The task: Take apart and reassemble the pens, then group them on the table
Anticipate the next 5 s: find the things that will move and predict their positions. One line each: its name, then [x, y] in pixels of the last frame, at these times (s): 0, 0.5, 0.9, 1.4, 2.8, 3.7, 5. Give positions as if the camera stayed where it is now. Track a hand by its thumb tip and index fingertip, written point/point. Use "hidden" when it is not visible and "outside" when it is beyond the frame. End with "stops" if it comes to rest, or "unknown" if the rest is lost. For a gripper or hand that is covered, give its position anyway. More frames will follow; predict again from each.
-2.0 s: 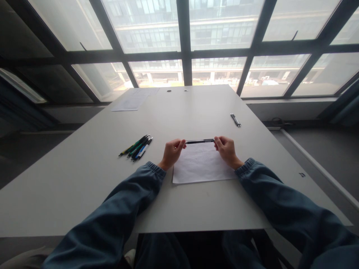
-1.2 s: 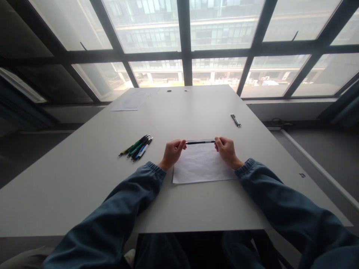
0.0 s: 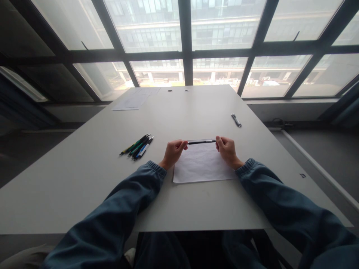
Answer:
left hand: [188, 141]/[187, 150] [188, 141]/[187, 146] [188, 142]/[187, 143] [188, 142]/[188, 142] [190, 144]/[188, 137] [189, 142]/[188, 144] [190, 143]/[189, 143]
right hand: [217, 136]/[218, 147] [216, 136]/[216, 144] [214, 138]/[213, 140] stops

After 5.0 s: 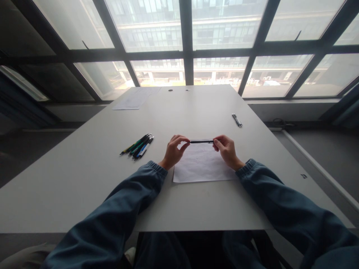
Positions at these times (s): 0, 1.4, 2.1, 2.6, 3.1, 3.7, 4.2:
black pen barrel: [203, 142] [203, 141] [203, 142] [203, 141] [203, 141] [208, 137] [211, 134]
left hand: [190, 143]/[190, 143] [192, 146]/[190, 139] [189, 143]/[190, 139] [189, 143]/[191, 141] [190, 143]/[192, 141] [186, 140]/[187, 140] [184, 138]/[184, 139]
right hand: [214, 140]/[214, 141] [214, 139]/[214, 141] [213, 140]/[214, 141] [214, 139]/[214, 141] [214, 139]/[214, 140] [219, 135]/[219, 137] [221, 135]/[220, 133]

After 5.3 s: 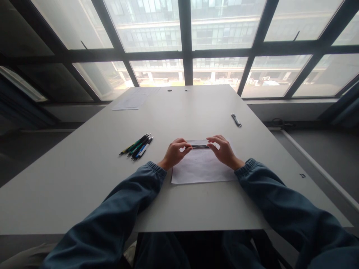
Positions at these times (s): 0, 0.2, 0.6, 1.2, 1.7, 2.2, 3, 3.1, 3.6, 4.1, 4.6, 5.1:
left hand: [193, 147]/[192, 148] [193, 148]/[193, 149] [192, 146]/[192, 147] [193, 151]/[193, 150] [194, 151]/[193, 149] [185, 143]/[188, 141] [184, 147]/[187, 143] [183, 147]/[187, 142] [179, 143]/[181, 136] [180, 144]/[181, 138] [180, 144]/[182, 139] [188, 145]/[188, 145]
right hand: [208, 144]/[206, 141] [205, 148]/[205, 149] [207, 148]/[205, 150] [209, 148]/[208, 150] [209, 151]/[207, 152] [208, 148]/[209, 151] [209, 146]/[211, 152] [209, 145]/[211, 151] [223, 140]/[219, 133] [221, 142]/[218, 139] [219, 142]/[217, 140] [215, 141]/[213, 138]

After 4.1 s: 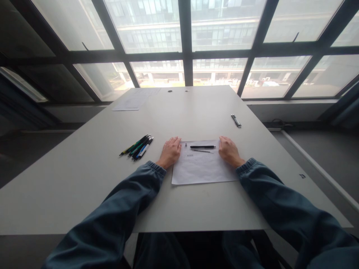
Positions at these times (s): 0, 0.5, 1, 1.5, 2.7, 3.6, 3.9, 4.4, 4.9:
left hand: [180, 145]/[181, 139] [180, 145]/[182, 140] [188, 145]/[188, 145] [192, 153]/[191, 154] [192, 153]/[191, 155] [190, 146]/[190, 147] [191, 146]/[190, 148] [194, 150]/[194, 149] [189, 144]/[189, 136]
right hand: [221, 142]/[218, 140] [219, 142]/[217, 141] [215, 141]/[212, 139] [207, 149]/[207, 151] [208, 149]/[209, 151] [209, 146]/[209, 149] [208, 146]/[208, 149] [205, 151]/[205, 152] [207, 148]/[206, 152]

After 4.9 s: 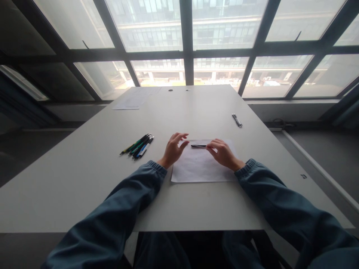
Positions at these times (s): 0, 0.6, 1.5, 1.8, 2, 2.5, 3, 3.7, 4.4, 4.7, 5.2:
black pen barrel: [203, 146] [203, 146] [203, 146] [203, 146] [203, 146] [203, 146] [203, 146] [204, 148] [212, 137] [212, 138] [206, 142]
thin ink refill: [200, 147] [200, 143] [199, 145] [199, 145] [200, 146] [200, 149] [200, 150] [195, 141] [189, 136] [190, 136] [192, 141]
left hand: [189, 143]/[190, 136] [187, 144]/[188, 144] [192, 145]/[191, 144] [193, 146]/[194, 144] [193, 146]/[195, 145] [194, 151]/[194, 150] [195, 151]/[195, 150] [189, 143]/[190, 144] [183, 139]/[184, 139] [184, 139]/[185, 139] [188, 142]/[188, 143]
right hand: [207, 148]/[207, 151] [209, 145]/[208, 148] [208, 147]/[207, 150] [208, 147]/[207, 150] [208, 147]/[207, 150] [208, 149]/[207, 152] [206, 149]/[206, 152] [208, 149]/[207, 149] [218, 139]/[215, 139] [217, 139]/[214, 139] [213, 143]/[209, 143]

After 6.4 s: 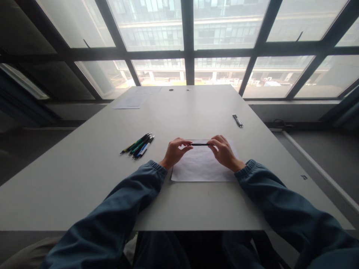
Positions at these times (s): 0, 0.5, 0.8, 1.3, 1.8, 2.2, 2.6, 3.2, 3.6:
left hand: [193, 147]/[192, 143] [192, 144]/[191, 143] [192, 145]/[192, 143] [193, 145]/[192, 144] [193, 145]/[189, 136] [191, 142]/[187, 153] [193, 144]/[191, 147] [189, 141]/[189, 151] [191, 143]/[189, 153]

